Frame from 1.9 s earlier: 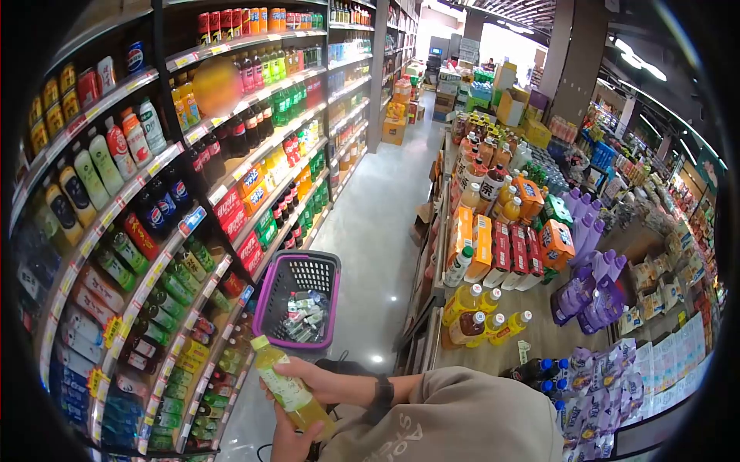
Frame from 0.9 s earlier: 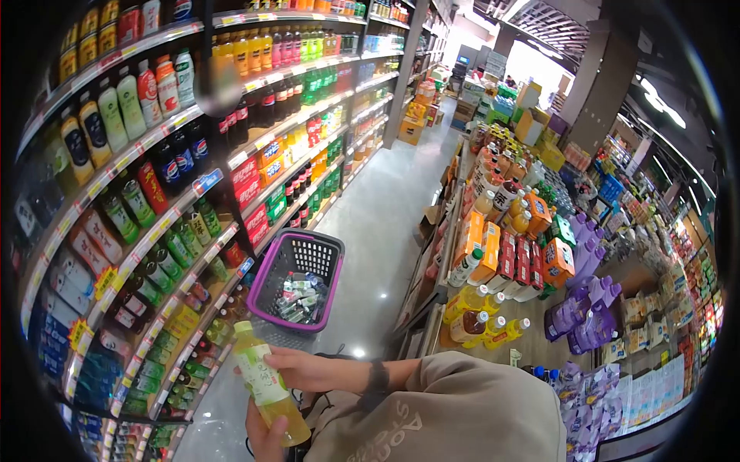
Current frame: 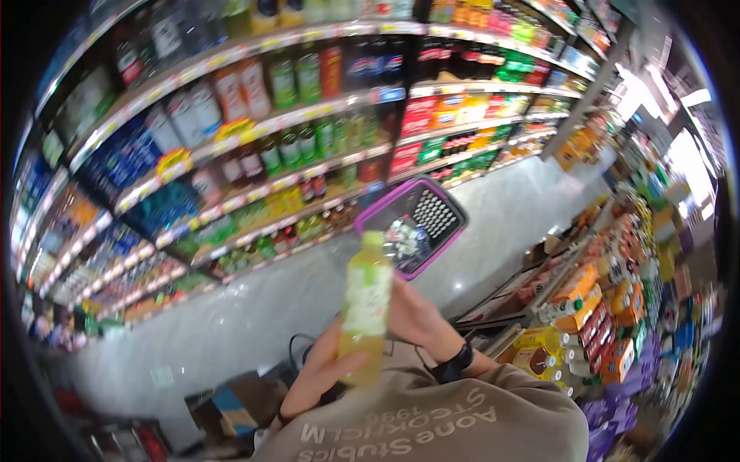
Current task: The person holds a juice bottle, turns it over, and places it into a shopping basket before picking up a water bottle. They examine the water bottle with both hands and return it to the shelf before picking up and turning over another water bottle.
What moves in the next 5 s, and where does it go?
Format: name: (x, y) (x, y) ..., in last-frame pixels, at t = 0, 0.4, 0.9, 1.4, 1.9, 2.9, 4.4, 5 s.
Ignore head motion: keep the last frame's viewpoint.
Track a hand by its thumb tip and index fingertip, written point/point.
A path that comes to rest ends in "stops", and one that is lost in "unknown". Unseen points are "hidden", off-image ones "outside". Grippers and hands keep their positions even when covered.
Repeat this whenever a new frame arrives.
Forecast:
yellow-green juice bottle: (367, 310) (378, 302) (385, 303) (362, 304) (320, 303) (356, 297) (368, 290) (359, 299)
left hand: (366, 357)/(363, 313) (386, 351)/(373, 302) (397, 357)/(379, 305) (384, 359)/(377, 300) (347, 350)/(316, 301) (338, 355)/(331, 309) (344, 366)/(349, 329) (341, 370)/(340, 322)
right hand: (406, 287)/(366, 273) (401, 286)/(369, 276) (402, 300)/(376, 280) (383, 286)/(356, 270) (362, 341)/(340, 291) (382, 293)/(355, 285) (405, 264)/(344, 275) (393, 273)/(339, 287)

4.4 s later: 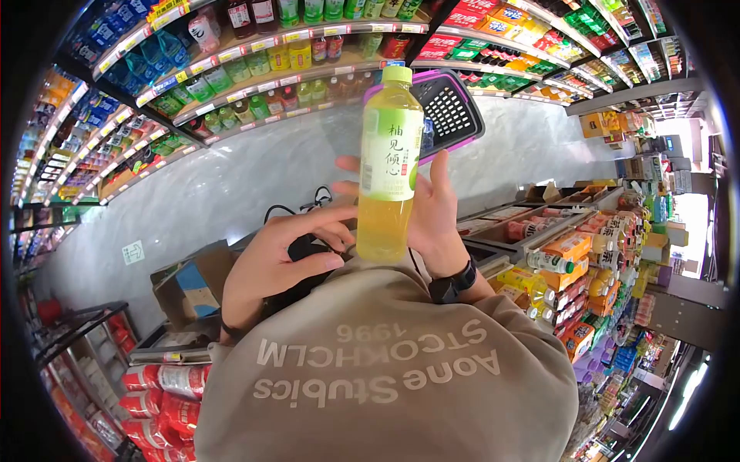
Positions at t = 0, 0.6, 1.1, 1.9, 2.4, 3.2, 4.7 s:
yellow-green juice bottle: (390, 165) (375, 174) (357, 169) (227, 210) (226, 208) (307, 180) (299, 118)
left hand: (338, 264)/(357, 213) (332, 270)/(346, 200) (311, 228)/(306, 178) (210, 231)/(251, 185) (209, 232)/(252, 186) (276, 297)/(280, 189) (288, 177)/(283, 144)
right hand: (449, 145)/(362, 138) (434, 151)/(350, 153) (432, 149)/(343, 151) (496, 202)/(411, 208) (468, 198)/(382, 172) (320, 237)/(301, 184) (300, 161)/(286, 117)

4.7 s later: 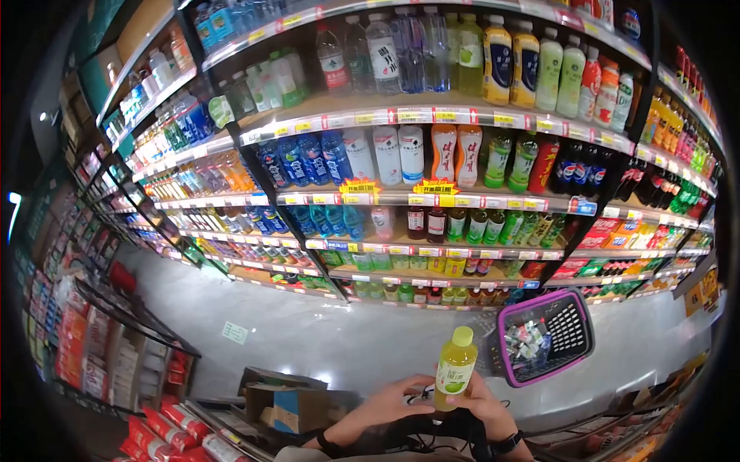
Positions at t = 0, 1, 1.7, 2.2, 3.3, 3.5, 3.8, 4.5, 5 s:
yellow-green juice bottle: (454, 370) (452, 54) (432, 52) hidden hidden hidden hidden hidden hidden
clear bluish Ganten water bottle: hidden hidden hidden hidden (517, 360) (517, 360) (517, 360) (518, 360) (532, 359)
left hand: (433, 409)/(435, 381) (471, 86)/(454, 63) (421, 78)/(426, 65) (526, 298)/(526, 295) (504, 359)/(510, 359) stops
right hand: (445, 402)/(445, 364) (530, 420)/(534, 417) (532, 412)/(530, 412) (540, 381)/(538, 383) (525, 360)/(525, 359) (524, 361)/(525, 360) (525, 361)/(524, 354) (522, 364)/(522, 361) (531, 362)/(535, 357)

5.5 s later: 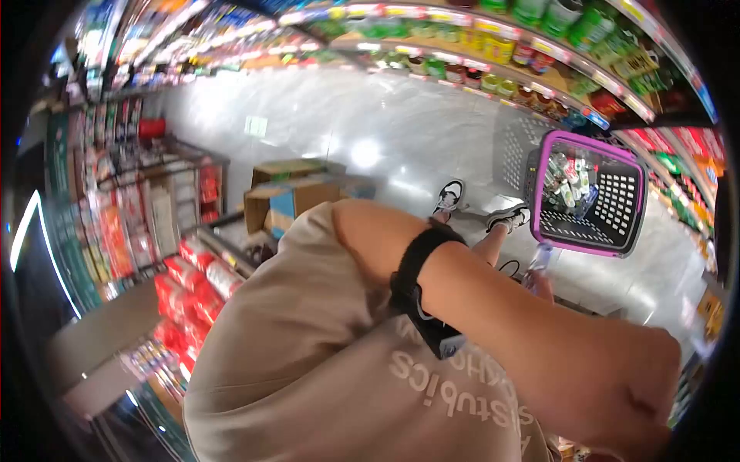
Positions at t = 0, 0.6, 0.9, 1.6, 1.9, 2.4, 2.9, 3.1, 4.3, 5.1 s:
clear bluish Ganten water bottle: (538, 266) hidden hidden (501, 277) (449, 318) (331, 390) (345, 384) (332, 372) (346, 372) (339, 377)
left hand: outside/(637, 448) outside outside outside (226, 385)/(236, 382) (268, 360)/(279, 342) (316, 394)/(325, 360) (291, 392)/(315, 346) (341, 399)/(344, 337) (337, 402)/(341, 353)
right hand: (530, 271)/(528, 279) (508, 317)/(511, 319) (505, 333)/(509, 332) (482, 313)/(492, 300) (435, 349)/(451, 314) (326, 425)/(331, 366) (334, 421)/(349, 358) (333, 400)/(345, 349) (338, 402)/(353, 361) (334, 419)/(350, 354)

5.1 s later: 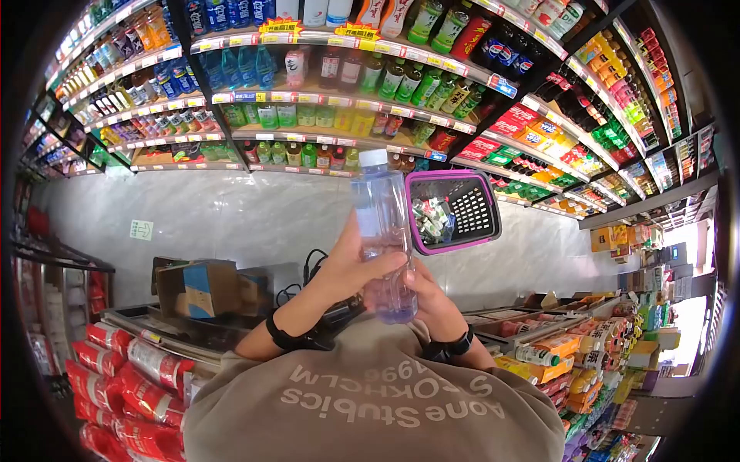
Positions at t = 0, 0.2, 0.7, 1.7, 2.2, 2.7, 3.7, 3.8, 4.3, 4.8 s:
clear bluish Ganten water bottle: (385, 237) (382, 231) (409, 233) (388, 231) (384, 231) (392, 240) (381, 262) (380, 262) (373, 251) (422, 198)
left hand: (397, 255)/(383, 202) (395, 248)/(382, 198) (395, 256)/(380, 195) (377, 243)/(376, 200) (374, 242)/(373, 201) (376, 240)/(365, 192) (345, 283)/(325, 224) (345, 285)/(322, 223) (319, 259)/(320, 225) (359, 184)/(364, 166)
right hand: (406, 273)/(373, 247) (400, 255)/(376, 240) (440, 253)/(383, 253) (405, 252)/(378, 249) (402, 249)/(372, 246) (412, 260)/(388, 257) (461, 314)/(435, 241) (458, 307)/(432, 232) (419, 278)/(417, 238) (450, 215)/(456, 199)

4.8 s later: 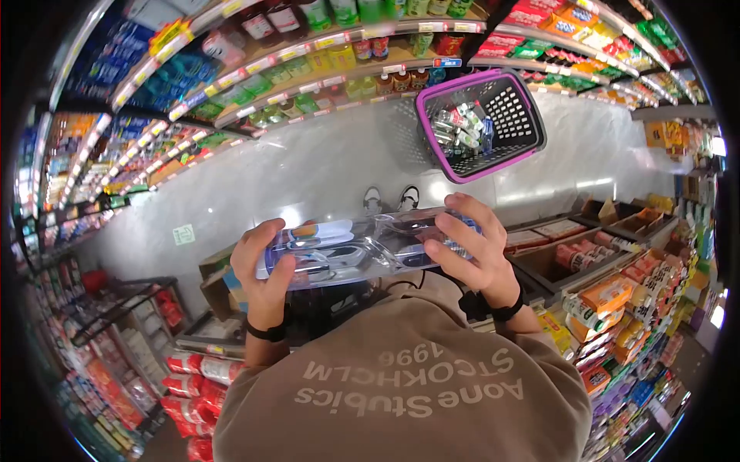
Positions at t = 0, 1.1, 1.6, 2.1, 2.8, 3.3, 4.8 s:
clear bluish Ganten water bottle: (370, 248) (491, 104) (260, 6) hidden hidden hidden hidden
left hand: (279, 258)/(272, 236) (492, 162)/(454, 36) (279, 33)/outside unknown
right hand: (428, 244)/(424, 241) (500, 182)/(499, 100) (353, 50)/outside (300, 32)/(302, 13) (372, 25)/(376, 7) (399, 40)/(398, 20) (475, 144)/(471, 146)

